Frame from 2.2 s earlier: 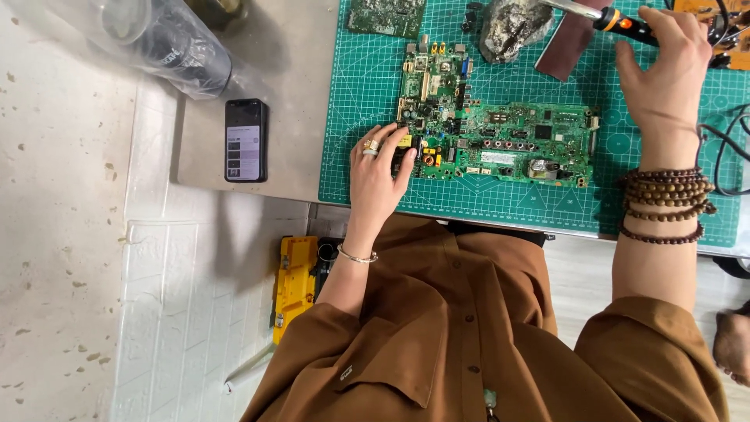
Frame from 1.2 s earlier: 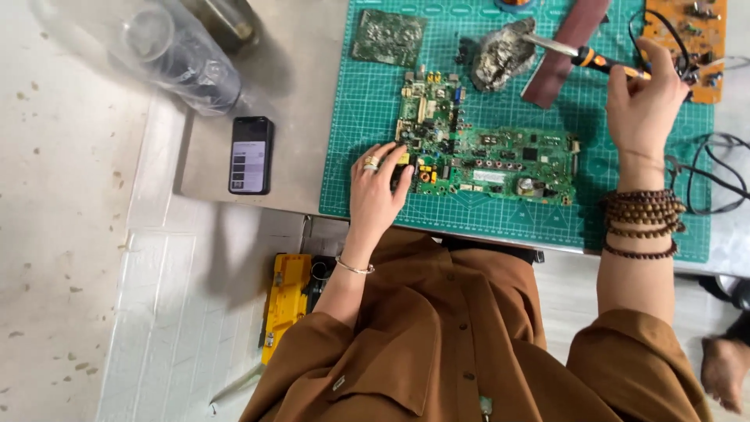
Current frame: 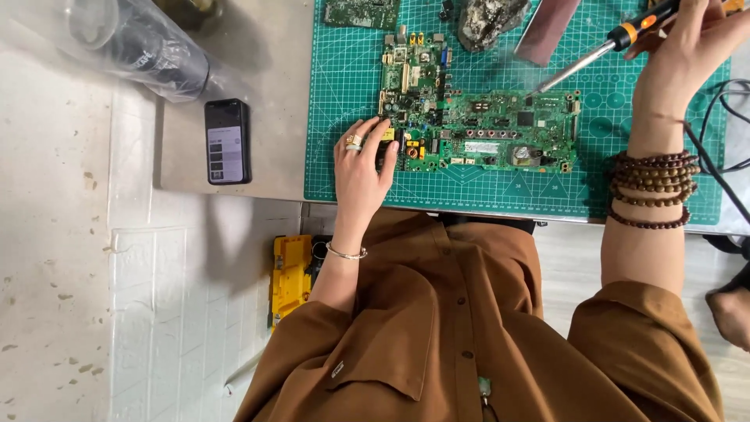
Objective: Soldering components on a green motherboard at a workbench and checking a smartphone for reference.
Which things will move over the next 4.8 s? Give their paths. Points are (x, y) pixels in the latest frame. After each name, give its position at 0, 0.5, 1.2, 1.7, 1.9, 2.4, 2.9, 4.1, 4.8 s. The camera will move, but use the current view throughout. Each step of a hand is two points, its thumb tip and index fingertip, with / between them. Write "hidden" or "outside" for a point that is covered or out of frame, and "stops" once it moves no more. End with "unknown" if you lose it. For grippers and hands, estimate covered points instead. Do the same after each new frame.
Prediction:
orange and black soldering iron: (629, 33) (609, 40) (577, 57) (572, 57) (574, 56) (579, 57) (583, 58) (570, 60) (573, 60)
left hand: (393, 144)/(388, 122) (394, 144)/(388, 122) (395, 143)/(390, 121) (397, 144)/(389, 121) (397, 143)/(388, 119) (465, 155)/(453, 113) (469, 161)/(435, 111) (462, 156)/(433, 111) (462, 155)/(435, 112)
right hand: outside outside/(638, 22) (641, 1)/(660, 12) (617, 4)/(624, 27) (621, 3)/(616, 29) (628, 7)/(642, 16) (635, 9)/(651, 19) (625, 11)/(631, 26) (629, 8)/(628, 30)

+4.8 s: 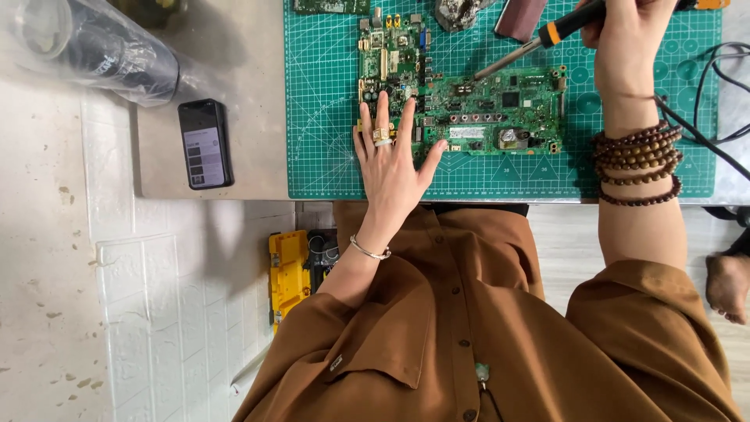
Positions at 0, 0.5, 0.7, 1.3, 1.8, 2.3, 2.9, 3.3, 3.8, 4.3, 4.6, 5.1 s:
orange and black soldering iron: (553, 33) (553, 32) (550, 33) (555, 31) (555, 33) (550, 35) (550, 36) (556, 28) outside outside outside outside
black smartphone: (205, 144) (205, 144) (205, 144) (205, 144) (205, 144) (205, 144) (205, 144) (205, 144) (205, 144) (205, 144) (202, 142) (237, 128)
left hand: (443, 142)/(411, 99) (443, 143)/(410, 99) (443, 143)/(409, 98) (442, 142)/(408, 99) (444, 143)/(409, 99) (444, 143)/(412, 101) (444, 144)/(413, 101) (445, 143)/(412, 101) (445, 142)/(412, 100) (357, 131)/(307, 97) (254, 143)/(175, 131) (277, 145)/(197, 124)
right hand: outside outside/(601, 4) outside outside outside outside outside/(601, 3) outside outside outside (582, 23)/(570, 47) (413, 158)/(399, 153)

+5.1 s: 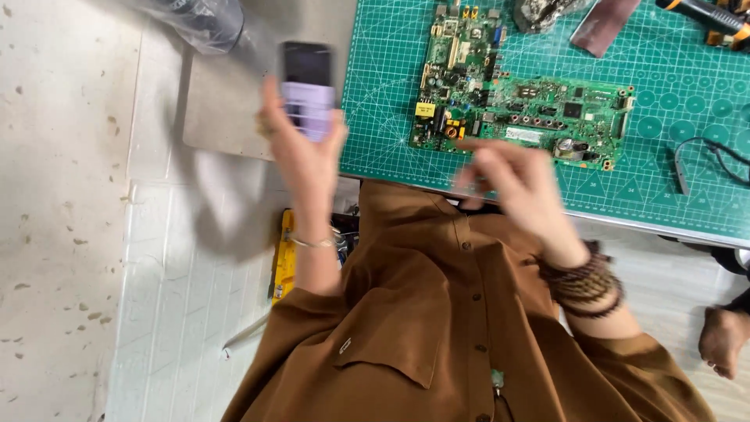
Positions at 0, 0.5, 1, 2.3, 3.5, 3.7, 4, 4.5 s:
black smartphone: (307, 91) (520, 140) (523, 150) (505, 159) (501, 160) (510, 156) (524, 156) (518, 156)
left hand: (338, 117)/(270, 80) (491, 175)/(505, 122) (473, 169)/(487, 132) (484, 188)/(488, 135) (487, 206)/(508, 122) (464, 194)/(472, 109) (441, 168)/(460, 150) (466, 157)/(496, 153)
right hand: (482, 151)/(463, 145) (521, 192)/(530, 134) (520, 205)/(533, 139) (506, 204)/(522, 144) (504, 207)/(523, 148) (507, 204)/(519, 147) (521, 191)/(534, 145) (512, 197)/(525, 149)

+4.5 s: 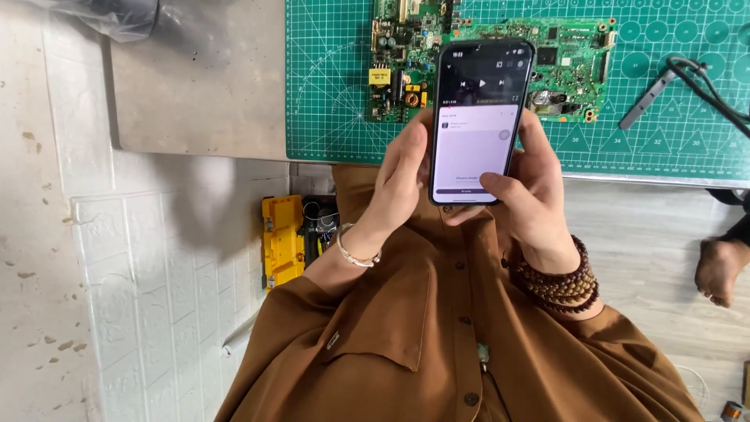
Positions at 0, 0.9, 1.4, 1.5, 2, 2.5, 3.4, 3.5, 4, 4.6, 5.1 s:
black smartphone: (480, 123) (476, 126) (478, 96) (482, 96) (480, 97) (488, 96) (480, 101) (483, 102) (481, 103) (412, 102) (452, 108)
left hand: (421, 132)/(460, 120) (421, 130)/(458, 108) (433, 122)/(468, 74) (434, 124)/(470, 74) (421, 128)/(461, 75) (424, 128)/(457, 86) (413, 123)/(461, 76) (415, 124)/(459, 76) (416, 119)/(470, 76) (370, 125)/(412, 81) (401, 126)/(444, 86)
right hand: (481, 170)/(491, 112) (529, 133)/(487, 130) (524, 411)/(489, 376) (509, 403)/(481, 366) (441, 272)/(447, 256) (484, 169)/(493, 148) (481, 203)/(480, 173) (479, 195)/(478, 169) (504, 205)/(489, 178) (492, 197)/(491, 164) (473, 200)/(471, 173)

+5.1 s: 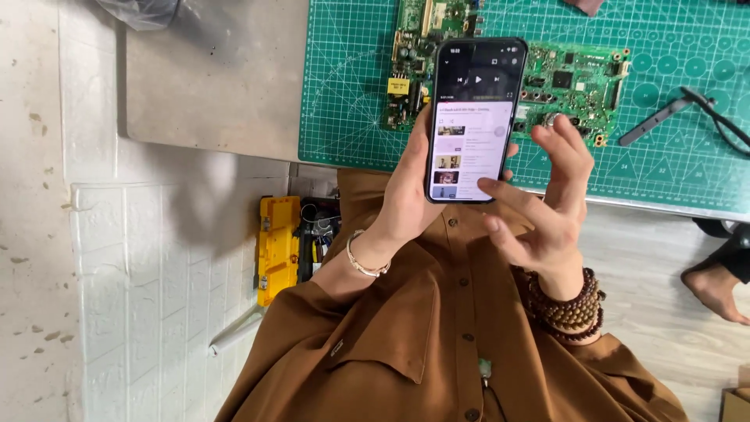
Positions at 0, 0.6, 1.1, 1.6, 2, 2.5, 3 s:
right hand: (488, 212)/(487, 185) (507, 218)/(502, 176) (492, 234)/(485, 184) (487, 225)/(483, 175) (492, 215)/(490, 168) (498, 233)/(481, 190) (491, 231)/(482, 186)

